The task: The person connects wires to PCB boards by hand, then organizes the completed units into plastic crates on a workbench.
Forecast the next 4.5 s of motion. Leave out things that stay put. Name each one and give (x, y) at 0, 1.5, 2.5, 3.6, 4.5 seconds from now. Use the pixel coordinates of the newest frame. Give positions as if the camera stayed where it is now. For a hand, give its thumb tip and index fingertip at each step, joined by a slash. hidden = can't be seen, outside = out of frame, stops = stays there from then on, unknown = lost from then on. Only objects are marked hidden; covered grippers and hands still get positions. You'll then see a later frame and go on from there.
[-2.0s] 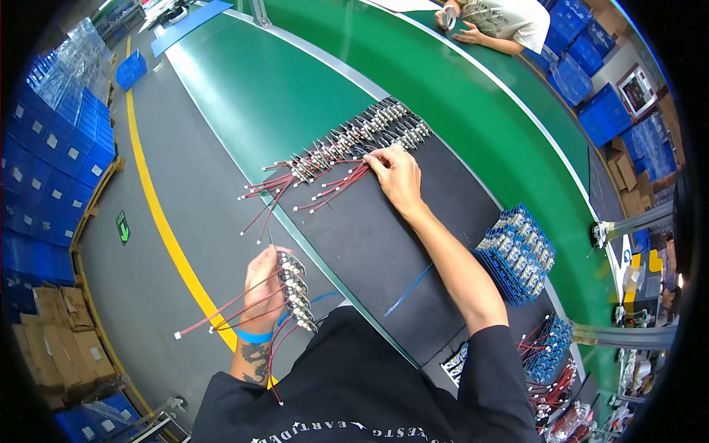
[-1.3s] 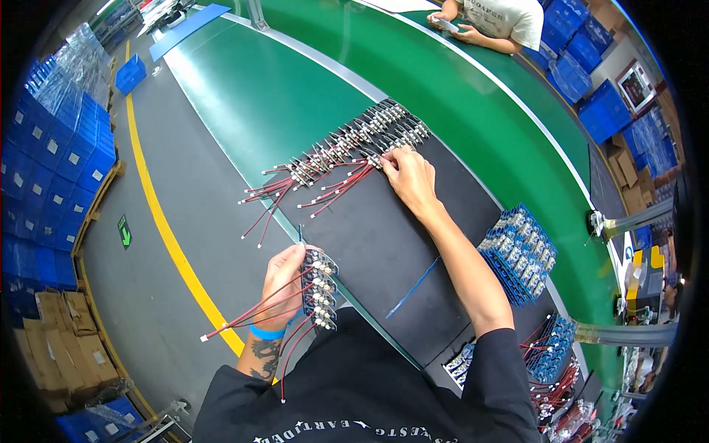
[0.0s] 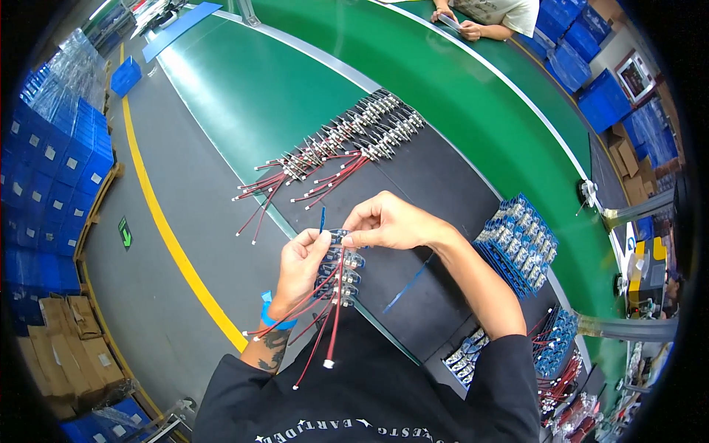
blue PCB strip with red wires: (338, 271) (337, 266) (256, 275) (331, 266) (242, 272)
left hand: (326, 235)/(334, 238) (319, 244)/(334, 249) (229, 240)/(245, 251) (315, 239)/(327, 239) (218, 244)/(235, 246)
right hand: (347, 248)/(344, 242) (397, 157)/(398, 157) (355, 162)/(365, 158) (344, 241)/(343, 241) (359, 165)/(363, 164)

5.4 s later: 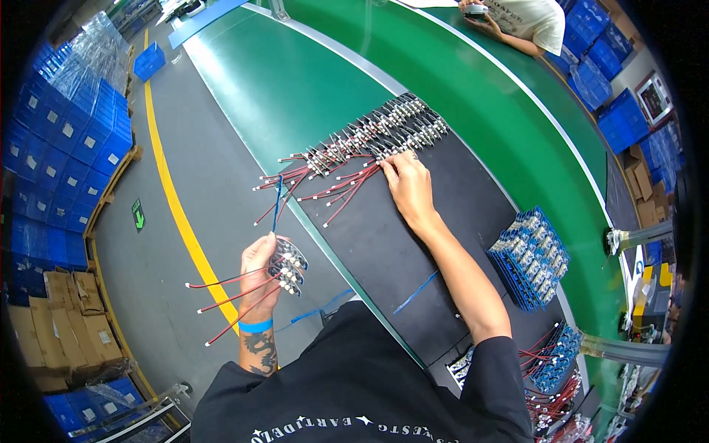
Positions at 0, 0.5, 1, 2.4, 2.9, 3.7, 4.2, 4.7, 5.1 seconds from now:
blue PCB strip with red wires: (286, 264) (313, 265) (330, 258) (249, 264) (318, 260) (324, 251) (198, 227) (235, 215) (284, 208)
small PCB with red wire: hidden hidden hidden hidden (323, 254) (341, 241) (371, 167) (371, 169) hidden
small PCB with red wire: hidden hidden hidden hidden hidden (329, 270) (220, 242) (264, 246) (315, 248)
left hand: (268, 234)/(284, 241) (298, 236)/(313, 243) (314, 239)/(329, 246) (223, 242)/(247, 253) (298, 237)/(318, 251) (310, 241)/(334, 260) (192, 235)/(214, 239) (233, 234)/(261, 245) (286, 234)/(308, 243)
right hand: (384, 164)/(390, 164) (380, 165)/(389, 164) (346, 242)/(348, 237) (379, 168)/(385, 168) (358, 206)/(362, 203) (359, 243)/(353, 239) (378, 175)/(379, 169) (378, 176)/(383, 175) (345, 223)/(345, 219)

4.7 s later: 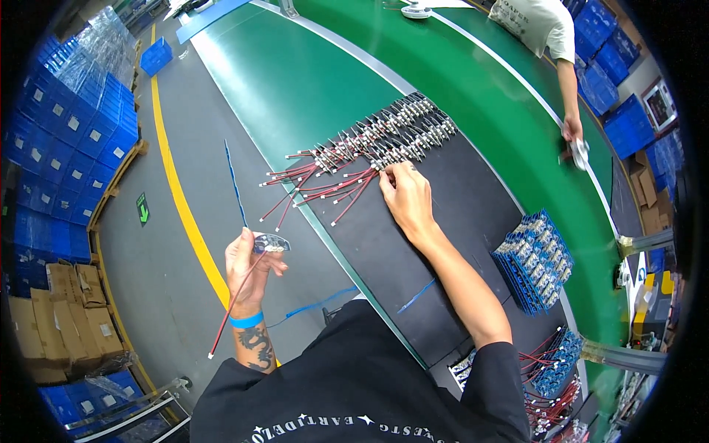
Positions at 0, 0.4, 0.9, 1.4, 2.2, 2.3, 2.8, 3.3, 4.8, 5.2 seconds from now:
blue PCB strip with red wires: (241, 210) (291, 204) (305, 209) (301, 212) (313, 213) (312, 211) (234, 219) (225, 217) (462, 262) hidden
small PCB with red wire: (270, 243) (321, 246) (338, 250) (332, 252) (342, 253) (339, 257) (358, 179) (368, 169) hidden hidden
left hand: (240, 230)/(267, 241) (293, 230)/(315, 241) (316, 250)/(317, 278) (299, 250)/(313, 278) (316, 248)/(318, 279) (314, 249)/(315, 280) (251, 241)/(269, 265) (250, 247)/(267, 272) (411, 319)/(413, 314) (369, 293)/(369, 299)
right hand: (386, 175)/(390, 174) (352, 221)/(352, 217) (354, 247)/(348, 246) (350, 246)/(342, 248) (361, 250)/(355, 249) (358, 255)/(352, 254) (374, 191)/(374, 190) (373, 178)/(378, 174) (442, 289)/(451, 289) (429, 288)/(437, 272)

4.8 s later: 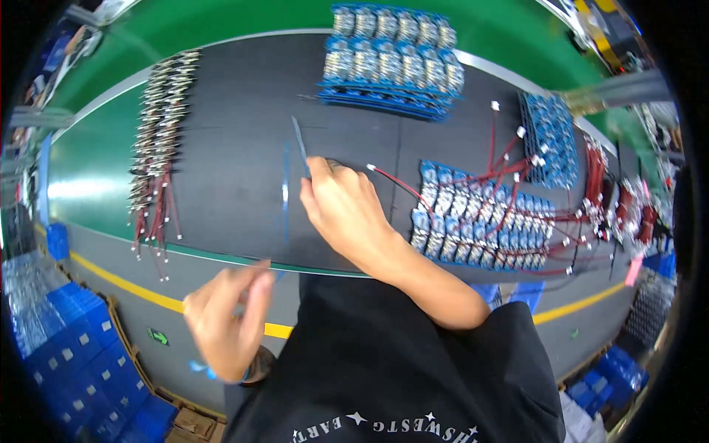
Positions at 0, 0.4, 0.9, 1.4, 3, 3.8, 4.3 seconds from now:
blue PCB strip with red wires: (449, 238) (449, 238) (449, 238) (449, 238) (305, 218) (246, 211) (202, 256)
blue PCB strip with red wires: (456, 194) (456, 194) (456, 194) (456, 194) (335, 210) (366, 218) (366, 218)
small PCB with red wire: hidden hidden hidden hidden hidden (236, 169) (179, 224)
left hand: (264, 274)/(260, 268) (225, 277)/(239, 277) (228, 252)/(244, 253) (359, 239)/(363, 198) (267, 217)/(287, 216) (219, 203)/(238, 214) (179, 256)/(201, 262)
right hand: (307, 189)/(320, 177) (301, 199)/(290, 177) (411, 247)/(430, 235) (523, 286)/(522, 283) (382, 144)/(365, 167) (497, 147)/(500, 131) (184, 223)/(188, 215)

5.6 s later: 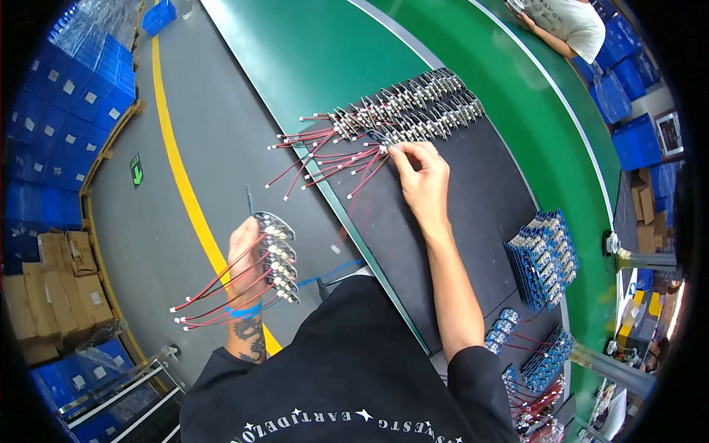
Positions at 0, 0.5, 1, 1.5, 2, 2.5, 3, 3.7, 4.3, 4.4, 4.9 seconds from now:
blue PCB strip with red wires: (278, 257) (302, 259) (329, 255) (347, 258) (243, 250) (287, 258) (341, 250) (205, 251) (325, 246) (334, 243) (199, 240)
small PCB with red wire: hidden hidden (339, 225) (358, 227) (363, 160) (375, 149) hidden hidden hidden hidden hidden
small PCB with red wire: hidden hidden hidden hidden hidden (290, 234) (353, 229) (368, 151) hidden hidden hidden
small PCB with red wire: hidden hidden hidden hidden hidden hidden hidden hidden (330, 230) (342, 227) (348, 167)
left hand: (248, 216)/(270, 228) (274, 220)/(298, 231) (309, 218)/(330, 230) (338, 223)/(349, 231) (212, 205)/(232, 216) (263, 213)/(282, 231) (327, 233)/(339, 241) (179, 214)/(191, 230) (311, 217)/(327, 226) (317, 226)/(334, 232) (168, 216)/(188, 228)
right hand: (395, 150)/(398, 148) (388, 149)/(393, 150) (394, 154)/(399, 152) (377, 235)/(371, 233) (378, 170)/(377, 168) (385, 155)/(390, 154) (372, 229)/(368, 226) (373, 158)/(377, 153) (350, 239)/(346, 233) (362, 228)/(357, 225) (362, 182)/(360, 176)

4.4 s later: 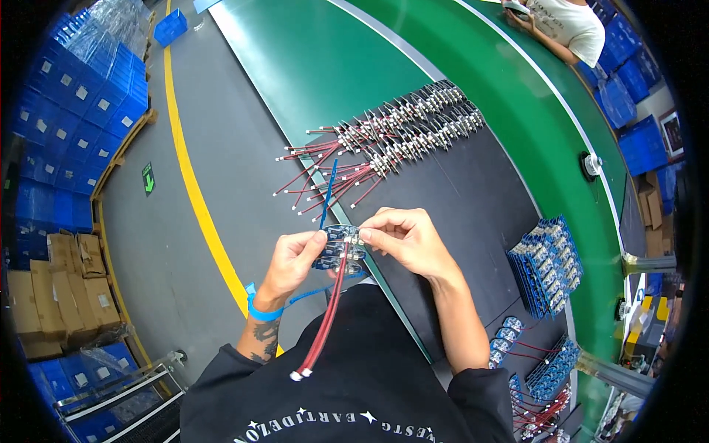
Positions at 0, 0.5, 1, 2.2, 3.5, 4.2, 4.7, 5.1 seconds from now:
blue PCB strip with red wires: (337, 250) (209, 246) (248, 253) (406, 185) (394, 175) (403, 177) (403, 185) (376, 175)
small PCB with red wire: (345, 235) (351, 179) (364, 170) hidden hidden hidden hidden hidden
small PCB with red wire: hidden hidden (250, 246) (460, 178) (500, 142) stops
small PCB with red wire: hidden hidden (254, 267) (405, 247) (421, 227) (416, 235) (416, 238) (455, 178)
left hand: (321, 234)/(337, 240) (179, 222)/(198, 234) (220, 224)/(245, 245) (387, 220)/(399, 247) (405, 226)/(403, 239) (392, 220)/(393, 246) (395, 220)/(389, 245) (386, 222)/(382, 247)
right hand: (363, 236)/(358, 233) (364, 192)/(363, 187) (371, 176)/(378, 174) (466, 187)/(461, 184) (436, 236)/(431, 229) (431, 237)/(422, 235) (426, 243)/(418, 240) (470, 188)/(468, 186)

